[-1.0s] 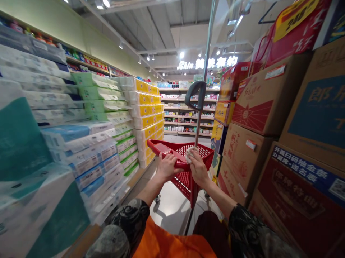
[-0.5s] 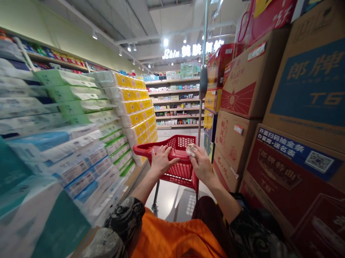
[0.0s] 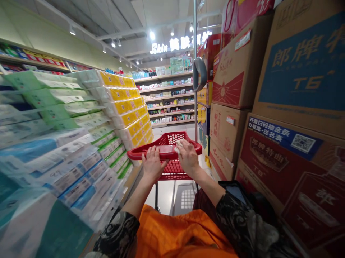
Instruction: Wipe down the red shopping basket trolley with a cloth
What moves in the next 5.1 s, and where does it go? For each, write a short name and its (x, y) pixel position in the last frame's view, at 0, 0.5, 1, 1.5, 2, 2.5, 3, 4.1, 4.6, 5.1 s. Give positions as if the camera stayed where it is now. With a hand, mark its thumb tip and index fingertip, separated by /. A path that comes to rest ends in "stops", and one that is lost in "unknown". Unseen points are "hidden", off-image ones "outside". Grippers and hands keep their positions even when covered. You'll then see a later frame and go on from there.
red shopping basket trolley: (168, 156) (170, 157) (174, 156) (172, 156) (172, 157) (171, 158) (177, 154) (176, 152) (174, 152) (173, 154)
small white cloth: (178, 147) (185, 144) (187, 143) (187, 140) (179, 141) (172, 142) (159, 142) (170, 141) (183, 140) (173, 140)
left hand: (165, 158)/(158, 148) (162, 158)/(156, 149) (157, 162)/(151, 149) (157, 165)/(151, 151) (155, 166)/(151, 151) (153, 164)/(147, 150) (159, 149)/(157, 140) (171, 146)/(172, 140) (182, 146)/(183, 140) (172, 145)/(173, 140)
right hand: (179, 151)/(175, 146) (184, 152)/(180, 147) (187, 151)/(182, 144) (184, 147)/(180, 140) (176, 149)/(172, 141) (169, 151)/(166, 145) (158, 152)/(157, 141) (190, 149)/(189, 139) (193, 148)/(191, 137) (183, 154)/(179, 142)

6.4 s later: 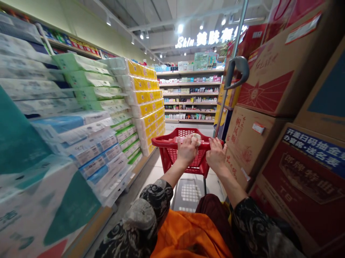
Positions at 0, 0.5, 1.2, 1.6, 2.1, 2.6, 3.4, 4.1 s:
small white cloth: (195, 139) (190, 138) (196, 139) (186, 138) (179, 138) (185, 138) (166, 140) (181, 143)
left hand: (195, 146)/(197, 139) (191, 145)/(192, 138) (195, 146)/(197, 139) (188, 145)/(190, 138) (179, 145)/(181, 137) (185, 145)/(187, 138) (165, 140)/(166, 137) (178, 149)/(180, 142)
right hand: (210, 150)/(208, 138) (206, 150)/(204, 139) (204, 150)/(201, 138) (206, 150)/(204, 137) (208, 148)/(206, 136) (199, 151)/(196, 139) (198, 153)/(196, 140) (197, 150)/(194, 140)

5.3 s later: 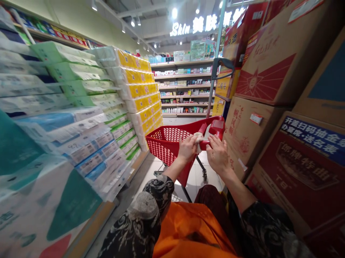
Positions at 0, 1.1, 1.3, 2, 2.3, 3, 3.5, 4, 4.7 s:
small white cloth: (198, 138) (198, 141) (195, 142) (195, 147) (192, 159) (192, 134) (192, 137) (185, 142) (169, 150)
left hand: (196, 141)/(198, 136) (194, 147)/(197, 142) (193, 148)/(196, 142) (194, 156)/(197, 150) (191, 165)/(195, 160) (188, 141)/(191, 135) (189, 138)/(192, 134) (183, 146)/(184, 141) (167, 156)/(169, 151)
right hand: (208, 144)/(205, 136) (212, 146)/(210, 137) (210, 146)/(208, 137) (201, 153)/(195, 141) (202, 158)/(196, 147) (201, 145)/(197, 134) (208, 148)/(201, 136) (215, 144)/(209, 137) (198, 151)/(195, 143)

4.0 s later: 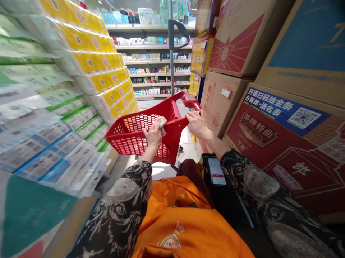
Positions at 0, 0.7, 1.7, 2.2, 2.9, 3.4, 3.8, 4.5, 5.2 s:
small white cloth: (161, 124) (144, 135) (130, 136) (144, 133) (159, 126) (149, 129) (162, 126) (178, 114) (168, 118)
left hand: (159, 128)/(160, 123) (143, 141)/(145, 135) (129, 142)/(130, 137) (143, 139)/(146, 132) (156, 133)/(158, 126) (154, 137)/(148, 120) (135, 146)/(133, 134) (140, 143)/(141, 131) (141, 140)/(143, 129)
right hand: (190, 122)/(184, 116) (175, 131)/(171, 123) (173, 133)/(168, 123) (174, 131)/(171, 121) (165, 132)/(162, 123) (152, 134)/(149, 126) (164, 126)/(160, 123) (180, 118)/(175, 111) (169, 120)/(165, 119)

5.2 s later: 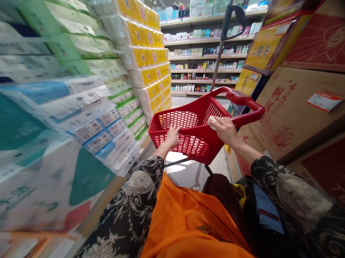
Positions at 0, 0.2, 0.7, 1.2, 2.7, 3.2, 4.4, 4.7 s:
small white cloth: (213, 123) (209, 124) (157, 134) (161, 146) (167, 133) (174, 133) (198, 143) (212, 139)
left hand: (177, 139)/(180, 128) (178, 139)/(182, 127) (148, 159)/(145, 145) (164, 148)/(164, 145) (163, 158)/(160, 145) (167, 158)/(164, 145) (194, 159)/(193, 146) (199, 158)/(199, 144)
right hand: (214, 125)/(208, 122) (210, 129)/(205, 125) (163, 141)/(155, 140) (164, 152)/(158, 143) (169, 142)/(163, 139) (175, 143)/(169, 138) (199, 149)/(194, 143) (211, 145)/(207, 139)

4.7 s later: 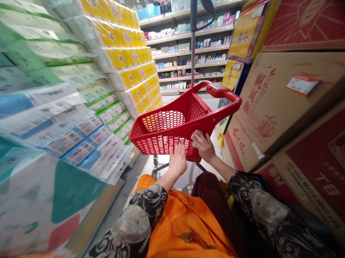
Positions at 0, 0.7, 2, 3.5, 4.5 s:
small white cloth: (196, 138) (207, 119) (165, 141) (133, 144) (198, 120)
left hand: (183, 159)/(183, 144) (187, 150)/(190, 134) (157, 154)/(157, 140) (131, 158)/(127, 144) (151, 155)/(144, 141)
right hand: (195, 144)/(190, 138) (206, 126)/(202, 116) (168, 147)/(161, 143) (135, 151)/(130, 149) (195, 126)/(193, 119)

